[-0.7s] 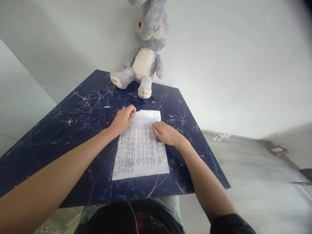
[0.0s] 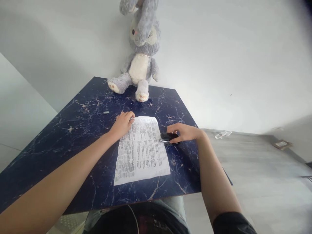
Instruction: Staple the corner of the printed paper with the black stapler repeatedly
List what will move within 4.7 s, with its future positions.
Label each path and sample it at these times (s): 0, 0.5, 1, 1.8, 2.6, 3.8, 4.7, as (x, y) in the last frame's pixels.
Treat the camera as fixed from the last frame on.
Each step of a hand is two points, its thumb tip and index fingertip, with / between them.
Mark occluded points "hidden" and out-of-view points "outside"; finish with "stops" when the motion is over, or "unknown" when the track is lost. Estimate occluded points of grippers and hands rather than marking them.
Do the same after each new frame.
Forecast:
black stapler: (169, 137) (153, 125) (144, 128) (145, 129) (145, 130) (146, 125) (146, 127)
left hand: (132, 120)/(135, 120) (133, 121)/(135, 121) (133, 121)/(136, 122) (126, 106)/(136, 115) (126, 106)/(136, 116) (139, 121)/(140, 112) (107, 116)/(110, 115)
right hand: (172, 143)/(172, 140) (154, 124)/(158, 126) (142, 130)/(146, 129) (154, 130)/(146, 125) (148, 135)/(142, 126) (145, 131)/(145, 120) (175, 119)/(173, 119)

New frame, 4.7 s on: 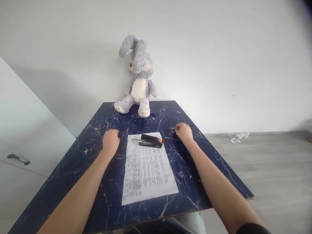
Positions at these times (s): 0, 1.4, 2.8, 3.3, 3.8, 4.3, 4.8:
left hand: (115, 136)/(118, 134) (140, 141)/(141, 140) (139, 140)/(139, 138) (139, 141)/(140, 139) (139, 141)/(140, 140) (139, 140)/(139, 140) (134, 133)/(133, 129)
right hand: (178, 130)/(175, 130) (160, 133)/(155, 131) (157, 137)/(152, 137) (157, 137)/(152, 138) (152, 145)/(149, 139) stops

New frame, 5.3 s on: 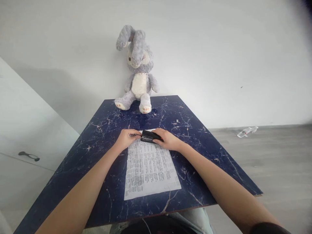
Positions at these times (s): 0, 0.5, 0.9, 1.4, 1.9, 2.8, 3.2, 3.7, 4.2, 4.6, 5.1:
black stapler: (152, 137) (151, 137) (152, 137) (154, 138) (150, 143) (177, 143) (130, 148) (148, 146) (154, 146) (168, 130) (178, 128)
printed paper: (151, 162) (151, 162) (151, 162) (155, 162) (153, 162) (181, 161) (133, 169) (152, 165) (157, 165) (160, 162) (157, 163)
left hand: (140, 136)/(142, 136) (141, 137)/(142, 137) (140, 138)/(141, 136) (144, 143)/(145, 134) (142, 141)/(142, 133) (126, 122)/(130, 126) (98, 122)/(104, 125) (131, 127)/(132, 132) (144, 139)/(145, 133) (143, 137)/(143, 135) (142, 135)/(141, 132)
right hand: (154, 140)/(150, 134) (154, 141)/(150, 134) (154, 140)/(150, 134) (156, 138)/(153, 133) (150, 145)/(148, 140) (169, 126)/(167, 120) (128, 130)/(126, 125) (148, 129)/(145, 122) (153, 124)/(150, 124) (166, 135)/(165, 132) (175, 133)/(173, 131)

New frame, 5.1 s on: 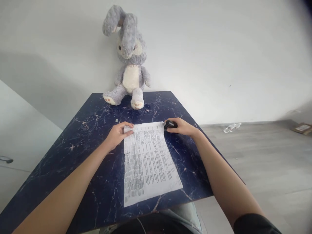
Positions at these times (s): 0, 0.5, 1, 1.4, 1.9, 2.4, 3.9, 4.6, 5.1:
black stapler: (170, 125) (168, 131) (164, 131) (162, 131) (169, 122) (142, 140) (146, 133) (144, 136) (139, 136)
printed paper: (149, 161) (147, 165) (147, 166) (146, 165) (146, 164) (138, 169) (143, 155) (141, 161) (139, 163)
left hand: (133, 132)/(132, 129) (136, 133)/(135, 132) (136, 134)/(135, 133) (136, 133)/(135, 132) (135, 133)/(135, 131) (116, 125)/(121, 123) (121, 128)/(124, 127) (121, 125)/(121, 120) (110, 123)/(114, 122)
right hand: (168, 130)/(166, 127) (169, 134)/(163, 131) (158, 136)/(163, 132) (157, 136)/(161, 132) (165, 125)/(166, 122) (135, 140)/(139, 141) (144, 124)/(147, 130) (138, 128)/(143, 134) (131, 125)/(128, 120)

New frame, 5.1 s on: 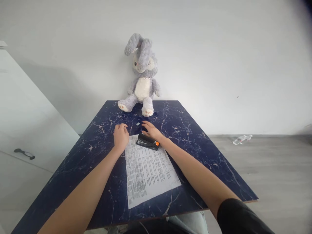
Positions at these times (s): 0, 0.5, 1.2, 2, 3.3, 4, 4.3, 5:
black stapler: (148, 142) (160, 139) (182, 138) (152, 143) (152, 143) (186, 138) (176, 137) (155, 143)
printed paper: (149, 168) (162, 164) (184, 157) (153, 169) (153, 169) (187, 158) (181, 157) (160, 170)
left hand: (124, 128)/(128, 127) (121, 127)/(125, 127) (123, 128)/(127, 128) (143, 138)/(148, 137) (143, 138)/(147, 139) (138, 133)/(143, 136) (139, 134)/(143, 138) (147, 137)/(149, 135)
right hand: (142, 131)/(140, 126) (155, 131)/(151, 126) (179, 129)/(175, 124) (152, 133)/(147, 131) (152, 134)/(149, 134) (182, 130)/(179, 123) (176, 130)/(173, 122) (156, 133)/(152, 130)

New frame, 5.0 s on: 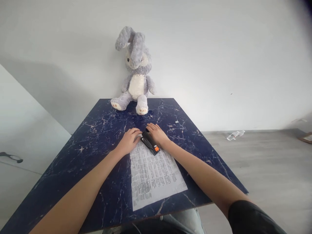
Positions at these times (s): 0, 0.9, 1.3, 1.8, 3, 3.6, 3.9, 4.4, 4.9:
black stapler: (150, 142) (166, 134) (150, 153) (150, 159) (166, 147) (143, 152) (123, 148) (137, 148) (148, 145)
printed paper: (154, 170) (152, 169) (152, 165) (146, 165) (162, 157) (143, 170) (123, 169) (131, 166) (144, 162)
left hand: (140, 137)/(143, 135) (141, 140)/(145, 136) (138, 133)/(142, 136) (135, 135)/(125, 142) (130, 129)/(121, 138) (114, 127)/(109, 137) (100, 121)/(99, 135) (112, 121)/(108, 133) (133, 136)/(137, 136)
right hand: (150, 132)/(146, 129) (168, 129)/(164, 127) (151, 154)/(146, 145) (153, 165)/(144, 144) (174, 123)/(172, 118) (139, 128)/(142, 122) (123, 129)/(118, 124) (138, 136)/(130, 133) (148, 145)/(144, 143)

